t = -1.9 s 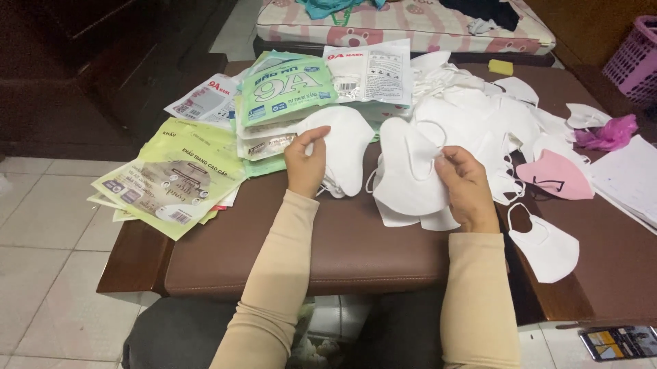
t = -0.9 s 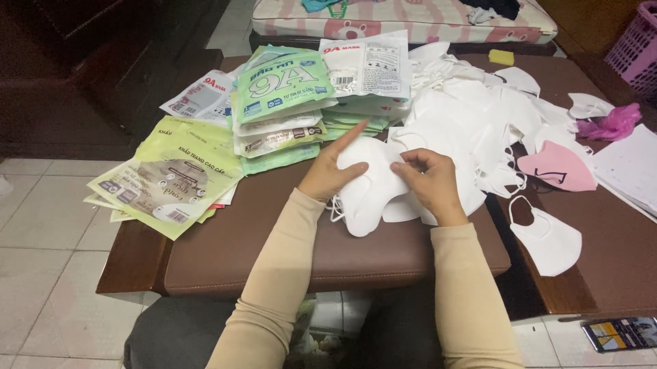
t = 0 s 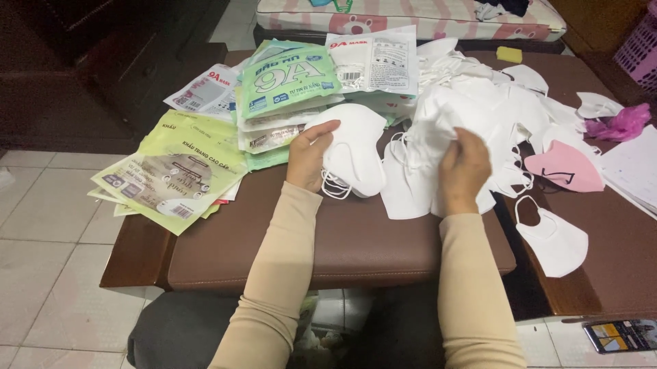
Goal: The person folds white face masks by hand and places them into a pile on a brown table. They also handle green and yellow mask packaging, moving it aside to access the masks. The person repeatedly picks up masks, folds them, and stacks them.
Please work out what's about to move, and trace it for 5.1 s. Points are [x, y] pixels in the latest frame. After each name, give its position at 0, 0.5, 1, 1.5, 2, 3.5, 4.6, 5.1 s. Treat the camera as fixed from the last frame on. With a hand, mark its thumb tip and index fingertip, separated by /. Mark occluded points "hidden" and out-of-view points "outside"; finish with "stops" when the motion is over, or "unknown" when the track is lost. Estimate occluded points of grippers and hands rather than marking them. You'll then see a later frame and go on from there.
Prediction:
stack of white face masks: [354, 149] [355, 149] [353, 147] [368, 186] [365, 165] [375, 176] stops
white face mask: [436, 138] [409, 185] [444, 132] [389, 201] [365, 165] hidden hidden hidden
white face mask: hidden hidden hidden hidden hidden [450, 151] [454, 158] [464, 143]
left hand: [331, 136]/[334, 122] [332, 135]/[335, 121] [334, 135]/[340, 123] [380, 157]/[381, 160] [350, 146]/[361, 137] [368, 146]/[365, 149] [364, 140]/[361, 148] [361, 144]/[361, 149]
right hand: [458, 142]/[454, 130] [397, 221]/[395, 195] [462, 147]/[474, 134] [394, 177]/[405, 162] [447, 165]/[451, 158] [445, 154]/[467, 143] [446, 162]/[464, 148] [500, 139]/[514, 131]

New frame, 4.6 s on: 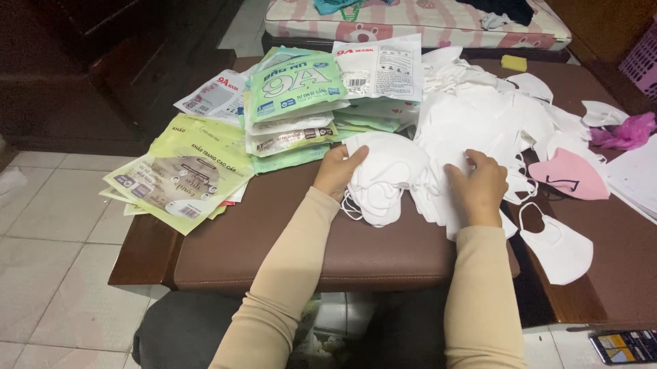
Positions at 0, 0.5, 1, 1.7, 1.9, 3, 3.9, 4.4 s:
stack of white face masks: [382, 176] [380, 176] [378, 171] [377, 186] [376, 184] [379, 163] [384, 186] [385, 176]
white face mask: [457, 164] [467, 150] [471, 161] [401, 159] [402, 161] [379, 158] hidden hidden
white face mask: hidden hidden hidden hidden [490, 220] [471, 218] [391, 175] [387, 170]
left hand: [368, 146]/[365, 153] [366, 149]/[365, 154] [364, 146]/[361, 147] [370, 140]/[366, 146] [367, 139]/[363, 145] [363, 144]/[361, 139] [386, 156]/[381, 155] [377, 153]/[369, 146]
right hand: [449, 168]/[467, 154] [502, 146]/[516, 138] [475, 140]/[513, 148] [411, 158]/[419, 158] [411, 162]/[428, 147] [473, 208]/[498, 188] [410, 156]/[426, 130] [488, 173]/[491, 169]

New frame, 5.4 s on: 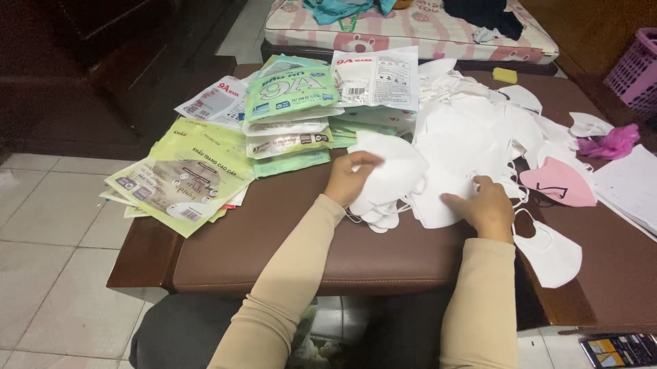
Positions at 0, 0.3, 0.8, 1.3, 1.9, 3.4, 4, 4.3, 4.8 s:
stack of white face masks: [386, 179] [382, 184] [383, 203] [382, 183] [380, 182] [385, 202] [385, 185] stops
white face mask: [441, 197] [445, 193] [395, 195] [383, 178] [380, 176] hidden hidden hidden hidden
white face mask: hidden hidden hidden [444, 194] [461, 170] [391, 196] [387, 180] [386, 179] hidden
white face mask: hidden hidden hidden hidden hidden hidden [446, 163] [463, 168] [390, 180]
left hand: [373, 165]/[379, 154] [368, 169]/[378, 157] [389, 169]/[392, 180] [380, 159]/[374, 164] [371, 159]/[373, 159] [397, 184]/[391, 184] [379, 164]/[375, 163] [374, 162]/[374, 159] [380, 165]/[373, 158]
right hand: [449, 194]/[477, 180] [476, 180]/[483, 178] [406, 173]/[414, 163] [450, 195]/[477, 184] [513, 159]/[514, 155] [403, 174]/[407, 159] [482, 156]/[485, 154] [511, 152]/[516, 150] [435, 158]/[441, 156]

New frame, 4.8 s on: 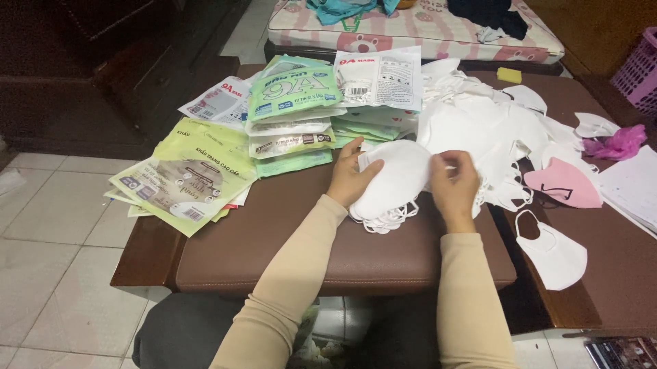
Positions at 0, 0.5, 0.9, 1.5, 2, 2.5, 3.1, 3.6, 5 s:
stack of white face masks: [388, 187] [367, 157] [375, 173] [374, 176] [381, 175] [382, 183] [367, 164] [371, 168] [355, 161]
white face mask: [392, 179] [367, 147] [375, 165] [374, 169] hidden hidden hidden hidden hidden
white face mask: hidden [404, 175] [422, 167] [446, 161] [456, 143] [385, 173] [367, 151] [371, 160] hidden
white face mask: hidden hidden hidden hidden hidden hidden hidden [443, 177] [355, 158]
left hand: [382, 164]/[376, 158] [348, 133]/[353, 126] [357, 150]/[330, 114] [360, 157]/[369, 148] [365, 151]/[361, 141] [378, 157]/[371, 155] [342, 145]/[342, 135] [348, 148]/[351, 141] [338, 133]/[338, 136]
right hand: [437, 158]/[444, 156] [396, 179]/[412, 163] [412, 175]/[422, 168] [483, 157]/[478, 158] [486, 156]/[482, 153] [414, 163]/[413, 162] [381, 189]/[399, 172] [475, 168]/[479, 168] [449, 155]/[452, 155]

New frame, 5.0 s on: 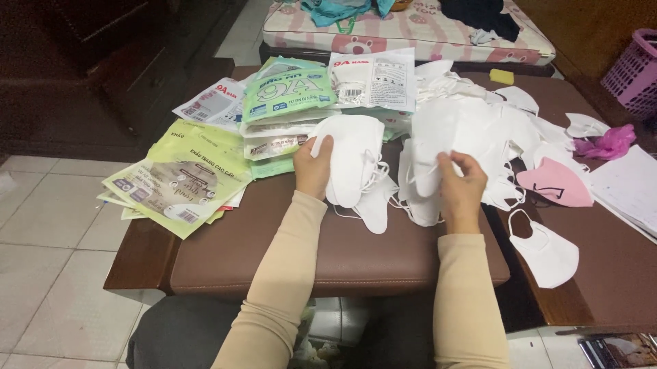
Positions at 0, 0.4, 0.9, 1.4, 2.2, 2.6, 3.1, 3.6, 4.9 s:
stack of white face masks: [351, 162] [366, 170] [347, 161] [359, 165] [376, 177] [370, 174] [375, 180] [355, 163] [369, 179]
white face mask: [439, 144] [370, 167] [347, 161] [360, 163] hidden hidden hidden hidden hidden
white face mask: hidden hidden hidden [454, 129] [377, 174] [371, 172] hidden hidden hidden
white face mask: hidden hidden hidden hidden [437, 189] [441, 190] [380, 176] [356, 161] hidden
white face mask: hidden hidden hidden hidden hidden hidden hidden [367, 202] [377, 166]
left hand: [334, 134]/[334, 137] [365, 146]/[362, 150] [334, 138]/[331, 137] [351, 146]/[348, 141] [375, 159]/[370, 150] [358, 159]/[350, 124] [375, 151]/[376, 154] [344, 148]/[347, 140] [359, 137]/[366, 146]
right hand: [445, 156]/[447, 156] [374, 175]/[380, 177] [369, 177]/[378, 169] [472, 143]/[473, 147] [453, 182]/[485, 170] [468, 184]/[480, 176] [394, 160]/[400, 153] [369, 183]/[382, 170] [400, 150]/[406, 144]

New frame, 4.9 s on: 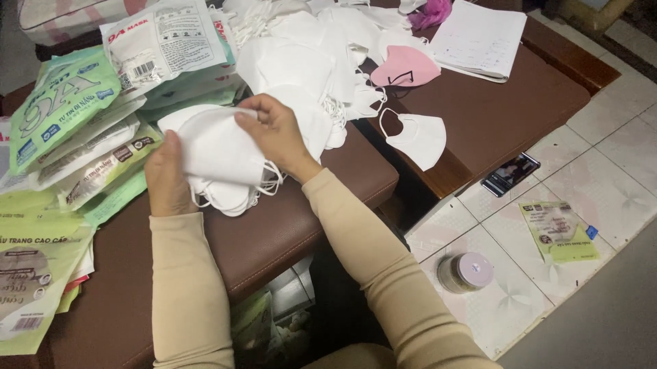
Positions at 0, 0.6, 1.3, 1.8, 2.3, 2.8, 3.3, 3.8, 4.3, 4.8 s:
stack of white face masks: [218, 166] [196, 155] [206, 154] [230, 168] [217, 149] [217, 150] [197, 143] [211, 151] [195, 145] [202, 147]
white face mask: [221, 147] [193, 147] [205, 151] hidden hidden hidden hidden hidden hidden hidden
white face mask: hidden [261, 152] [270, 110] [236, 132] [228, 122] [219, 136] [196, 131] [211, 139] [192, 134] [199, 138]
white face mask: hidden hidden hidden hidden hidden hidden hidden hidden [264, 123] [273, 69]
left hand: [170, 128]/[192, 131] [153, 132]/[150, 130] [169, 144]/[170, 128] [195, 130]/[204, 129] [177, 131]/[189, 126] [179, 127]/[184, 122] [174, 136]/[118, 110] [183, 145]/[181, 128] [161, 143]/[155, 129] [173, 144]/[175, 130]
right hand: [237, 114]/[241, 105] [255, 127]/[260, 116] [285, 96]/[291, 81] [252, 109]/[254, 84] [270, 94]/[271, 76] [242, 112]/[241, 107] [245, 156]/[245, 112] [237, 144]/[249, 129] [274, 106]/[279, 89] [315, 58]/[309, 51]

